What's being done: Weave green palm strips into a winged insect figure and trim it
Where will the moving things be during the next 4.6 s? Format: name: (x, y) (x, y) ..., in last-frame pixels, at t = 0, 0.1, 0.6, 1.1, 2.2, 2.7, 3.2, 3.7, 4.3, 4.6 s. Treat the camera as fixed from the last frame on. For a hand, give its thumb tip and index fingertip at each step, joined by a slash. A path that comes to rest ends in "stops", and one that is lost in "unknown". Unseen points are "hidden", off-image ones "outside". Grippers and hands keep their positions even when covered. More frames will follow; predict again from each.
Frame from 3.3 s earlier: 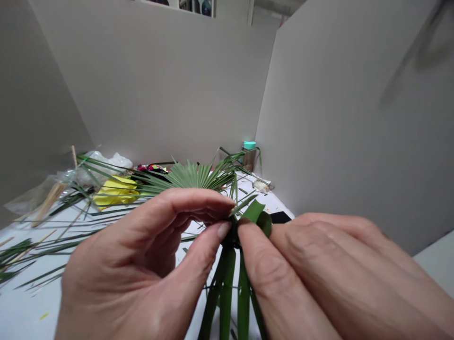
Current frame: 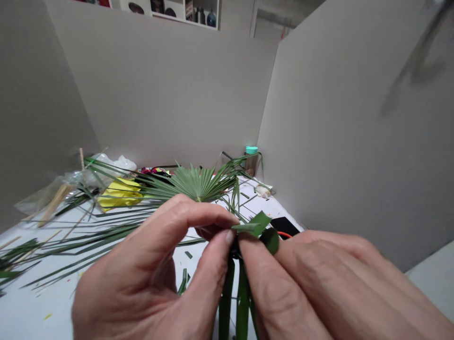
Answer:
woven palm-leaf winged insect: (239, 247) (239, 248) (241, 251) (245, 271) (256, 283) hidden (235, 260) (226, 253) (217, 247) (216, 255)
left hand: (233, 225)/(239, 230) (231, 225)/(241, 233) (238, 228)/(227, 212) (252, 235)/(238, 216) (252, 215)/(244, 197) (239, 233)/(237, 209) (240, 222)/(224, 186) (235, 227)/(213, 179) (223, 222)/(209, 171) (229, 220)/(225, 186)

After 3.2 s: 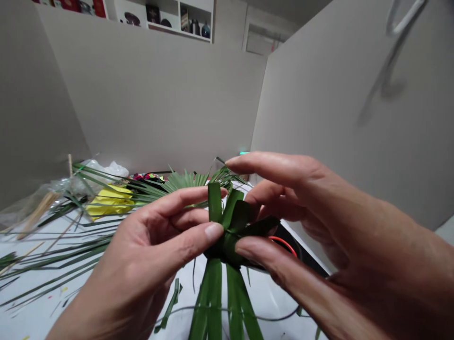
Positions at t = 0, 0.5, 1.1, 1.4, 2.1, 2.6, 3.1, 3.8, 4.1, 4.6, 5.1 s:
woven palm-leaf winged insect: (227, 250) (219, 246) (211, 243) (210, 250) (217, 187) (184, 196) (180, 208) (191, 212) (189, 210) (180, 205) (182, 209)
left hand: (232, 218)/(217, 186) (228, 224)/(207, 179) (217, 219)/(203, 173) (221, 216)/(218, 187) (158, 186)/(191, 169) (116, 164)/(181, 167) (197, 206)/(183, 189) (198, 188)/(194, 174) (201, 211)/(188, 185) (191, 206)/(184, 178) (199, 222)/(190, 183)
right hand: (252, 234)/(202, 198) (248, 242)/(223, 203) (245, 234)/(224, 199) (229, 241)/(219, 161) (253, 188)/(272, 88) (231, 204)/(253, 91) (210, 213)/(211, 121) (201, 213)/(215, 127) (201, 210)/(221, 127) (189, 224)/(201, 137) (203, 237)/(208, 131)

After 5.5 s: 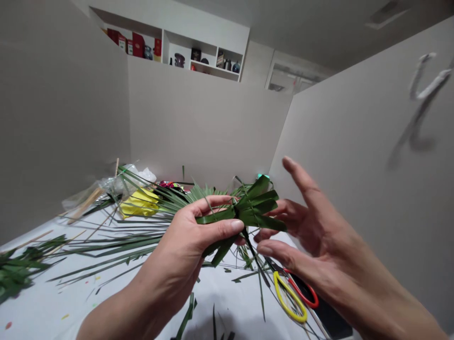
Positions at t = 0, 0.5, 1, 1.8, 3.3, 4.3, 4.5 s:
woven palm-leaf winged insect: (238, 217) (235, 214) (239, 211) (238, 215) (235, 220) (239, 224) (247, 235)
left hand: (256, 232)/(235, 198) (249, 228)/(233, 196) (264, 231)/(237, 187) (261, 231)/(241, 194) (254, 217)/(244, 207) (257, 226)/(243, 214) (265, 237)/(254, 219)
right hand: (262, 235)/(286, 159) (247, 264)/(234, 257) (253, 259)/(243, 278) (243, 268)/(256, 270) (255, 245)/(281, 289) (258, 245)/(268, 253) (273, 261)/(268, 192)

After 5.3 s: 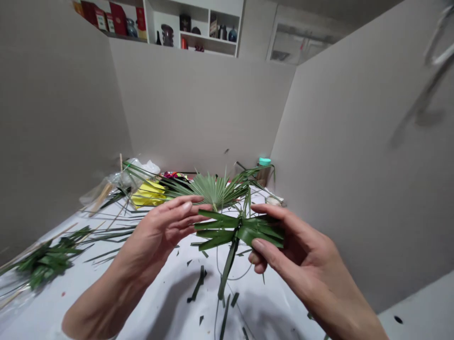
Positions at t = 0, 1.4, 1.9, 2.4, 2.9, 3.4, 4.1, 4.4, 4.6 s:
woven palm-leaf winged insect: (238, 229) (249, 218) (256, 220) (254, 216) (228, 230) (229, 249) (233, 250) stops
left hand: (200, 200)/(206, 198) (246, 218)/(242, 225) (255, 221)/(251, 225) (250, 216)/(244, 222) (222, 227)/(219, 231) (227, 245)/(225, 238) (233, 254)/(235, 244) (234, 254)/(234, 246) (233, 254)/(234, 242)
right hand: (253, 233)/(249, 211) (263, 203)/(261, 195) (265, 200)/(261, 203) (278, 189)/(281, 195) (286, 230)/(286, 231) (280, 246)/(279, 251) (237, 238)/(235, 243) (243, 238)/(244, 247) (244, 238)/(247, 247)

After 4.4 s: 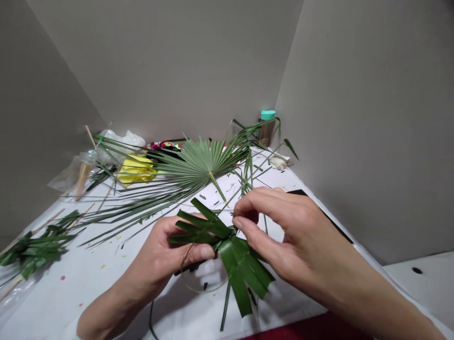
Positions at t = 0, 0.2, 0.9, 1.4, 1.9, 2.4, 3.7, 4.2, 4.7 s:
woven palm-leaf winged insect: (226, 241) (225, 241) (224, 238) (221, 239) (217, 229) (216, 221) (200, 226) (211, 233) (212, 232)
scissors with red and yellow handles: (310, 228) (310, 228) (310, 228) (310, 228) (310, 228) (289, 214) (250, 220) (248, 218) (243, 212)
left hand: (225, 247)/(226, 233) (222, 246)/(225, 227) (222, 246)/(222, 229) (221, 245)/(226, 228) (211, 229)/(208, 233) (206, 222)/(212, 223) (192, 228)/(204, 220) (205, 235)/(208, 231) (206, 237)/(212, 225)
right hand: (238, 221)/(240, 233) (240, 219)/(244, 233) (234, 216)/(231, 200) (229, 216)/(228, 200) (291, 201)/(282, 187) (290, 224)/(290, 212) (255, 248)/(239, 212) (245, 243)/(232, 217) (245, 239)/(234, 212)

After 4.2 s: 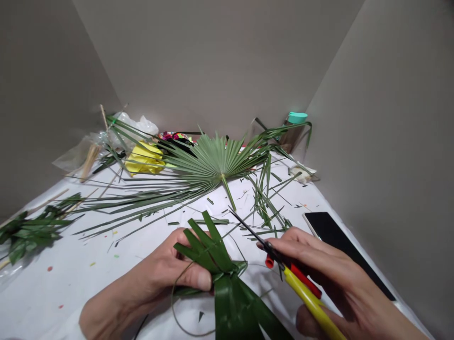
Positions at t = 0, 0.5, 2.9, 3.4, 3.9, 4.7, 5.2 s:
left hand: (217, 282)/(219, 266) (220, 287)/(226, 259) unknown

